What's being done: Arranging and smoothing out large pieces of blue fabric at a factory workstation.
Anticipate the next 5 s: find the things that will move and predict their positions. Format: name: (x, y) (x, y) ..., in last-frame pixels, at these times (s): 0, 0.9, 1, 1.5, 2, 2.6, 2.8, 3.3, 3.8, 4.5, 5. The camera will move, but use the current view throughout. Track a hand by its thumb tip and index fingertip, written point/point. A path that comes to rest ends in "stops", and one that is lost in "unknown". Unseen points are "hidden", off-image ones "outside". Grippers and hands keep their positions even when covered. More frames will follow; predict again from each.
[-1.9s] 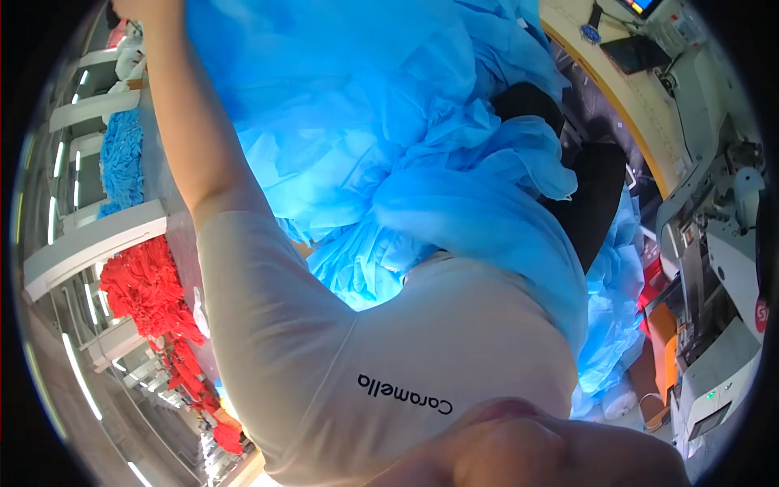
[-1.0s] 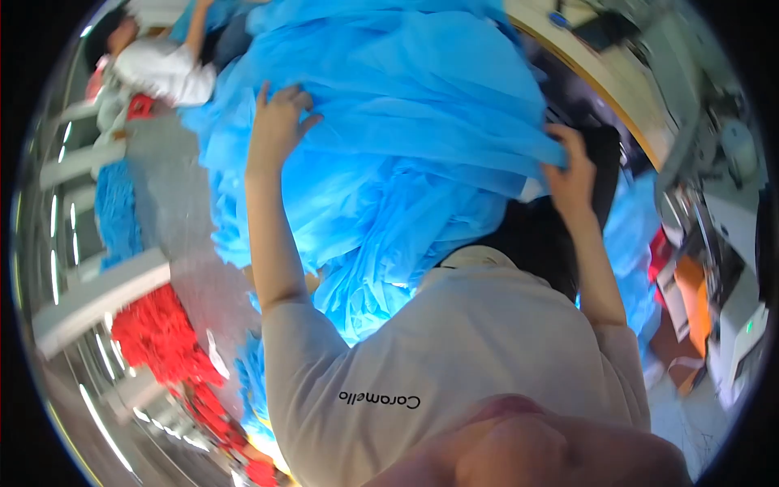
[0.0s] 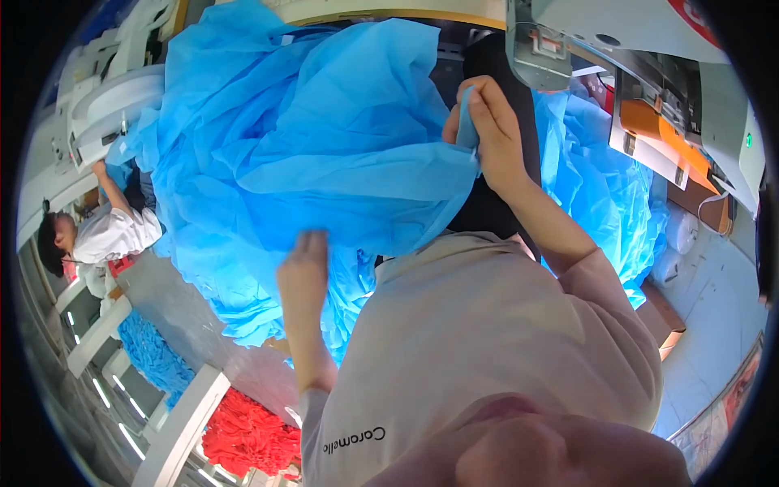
blue nonwoven fabric gown: (359, 164) (472, 133) (473, 123) (458, 129) (435, 117) (491, 132) (531, 141) (512, 133) (574, 161) (522, 137) (531, 138)
left hand: (321, 253)/(321, 247) (449, 70)/(458, 61) (421, 53)/(430, 49) (378, 112)/(379, 94) (299, 116)/(289, 112) (294, 61)/(300, 44) (374, 53)/(386, 48) (364, 80)/(380, 66) (384, 131)/(399, 112) (324, 71)/(328, 61) (336, 65)/(357, 48)
right hand: (472, 92)/(458, 102) (572, 99)/(580, 77) (572, 86)/(569, 79) (581, 53)/(579, 55) (588, 50)/(593, 48) (620, 135)/(636, 127) (658, 159)/(665, 154) (655, 137)/(665, 135) unknown

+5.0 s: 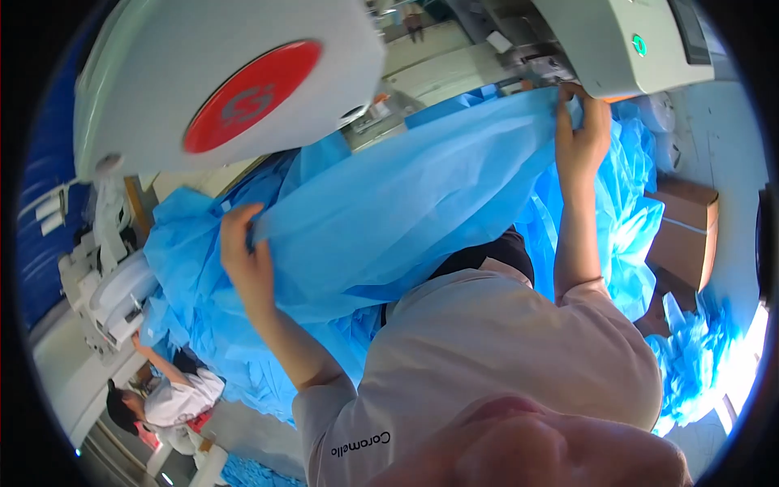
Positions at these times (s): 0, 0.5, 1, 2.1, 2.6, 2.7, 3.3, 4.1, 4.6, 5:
blue nonwoven fabric gown: (408, 201) (382, 213) (410, 193) (358, 226) (391, 187) (390, 184) (359, 199) (389, 210) (398, 174) (376, 191)
left hand: (255, 233)/(258, 217) (256, 252)/(260, 244) (270, 240)/(271, 225) (255, 279)/(253, 266) (260, 223)/(255, 209) (257, 220)/(252, 208) (243, 241)/(241, 233) (245, 236)/(245, 211) (269, 202)/(266, 193) (250, 221)/(246, 210)
right hand: (560, 100)/(564, 87) (505, 105)/(483, 70) (545, 85)/(549, 58) (460, 130)/(416, 103) (527, 59)/(524, 38) (528, 59)/(526, 38) (444, 63)/(445, 42) (533, 107)/(531, 109) (532, 53)/(543, 48) (505, 67)/(513, 62)

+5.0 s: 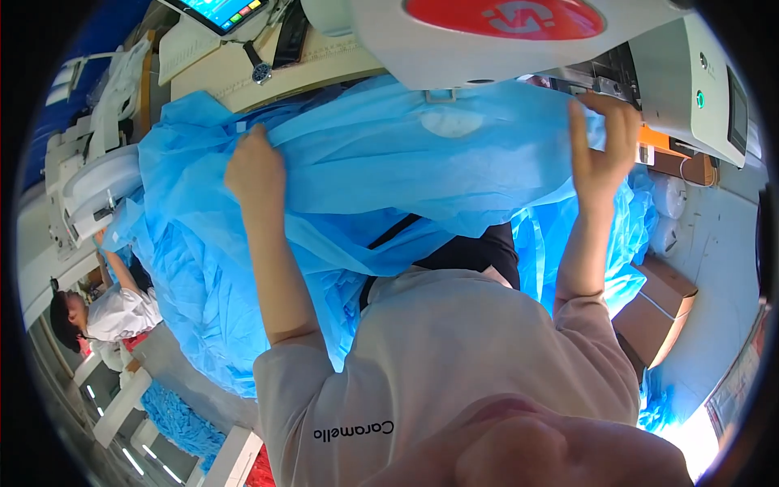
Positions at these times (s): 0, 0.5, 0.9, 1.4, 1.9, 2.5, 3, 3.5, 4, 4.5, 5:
blue nonwoven fabric gown: (420, 164) (395, 171) (388, 160) (466, 172) (466, 179) (445, 163) (445, 159) (437, 151) (367, 173) (370, 170) (407, 203)
blue nonwoven fabric gown: hidden hidden hidden hidden hidden hidden hidden hidden (196, 275) (206, 254) (190, 229)
left hand: (266, 148)/(265, 136) (210, 203)/(210, 186) (207, 178)/(206, 151) (312, 141)/(320, 117) (337, 196)/(327, 182) (312, 143)/(310, 136) (287, 151)/(290, 154) (295, 132)/(299, 131) (312, 155)/(303, 150) (212, 279)/(202, 273) (130, 300)/(126, 305)
right hand: (585, 107)/(595, 107) (520, 79)/(534, 63) (514, 96)/(527, 79) (618, 142)/(624, 140) (624, 120)/(626, 113) (607, 99)/(616, 95) (607, 98)/(614, 95) (598, 98)/(609, 99) (531, 109)/(541, 88) (532, 81)/(543, 83) (548, 214)/(554, 199)

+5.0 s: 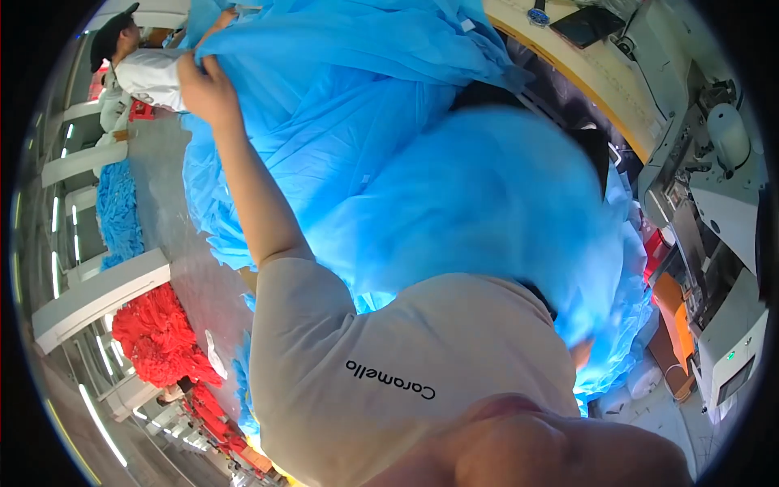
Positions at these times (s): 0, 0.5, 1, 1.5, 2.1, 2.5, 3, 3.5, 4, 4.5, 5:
blue nonwoven fabric gown: (499, 207) (596, 263) (596, 263) hidden hidden hidden hidden hidden hidden hidden hidden
blue nonwoven fabric gown: (347, 49) (292, 54) (370, 65) (594, 217) (502, 144) (349, 127) (395, 113) (436, 119) (554, 213) (460, 220) (527, 227)
left hand: (211, 51)/(200, 53) (104, 49)/(87, 69) (66, 176)/(59, 171) (429, 109)/(425, 94) (158, 40)/(148, 39) (101, 140)/(91, 135) (444, 194)/(440, 161) (313, 222)/(351, 138) (249, 69)/(236, 45) (331, 239)/(330, 230) (232, 154)/(227, 121)
right hand: (581, 312)/(593, 306) (572, 356)/(574, 352) (471, 129)/(478, 96) (640, 298)/(651, 288) (589, 245)/(606, 230) (534, 191)/(540, 178) (462, 167)/(458, 143) (499, 109)/(508, 92) (621, 296)/(633, 300) (573, 217)/(573, 187) (628, 225)/(644, 214)

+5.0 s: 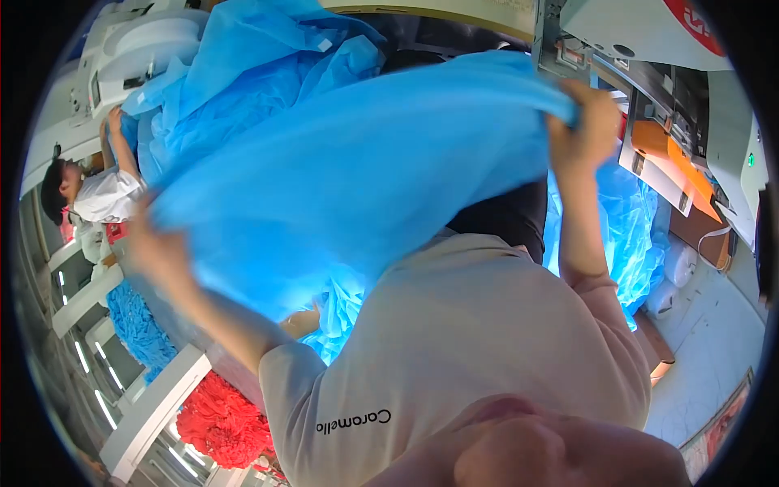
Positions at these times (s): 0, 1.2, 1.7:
blue nonwoven fabric gown: (359, 170) (401, 150) (479, 126)
left hand: (170, 234)/(153, 213) (327, 104)/(329, 92) (413, 70)/(407, 68)
right hand: (544, 111)/(548, 89) (491, 163)/(472, 150) (564, 124)/(592, 102)

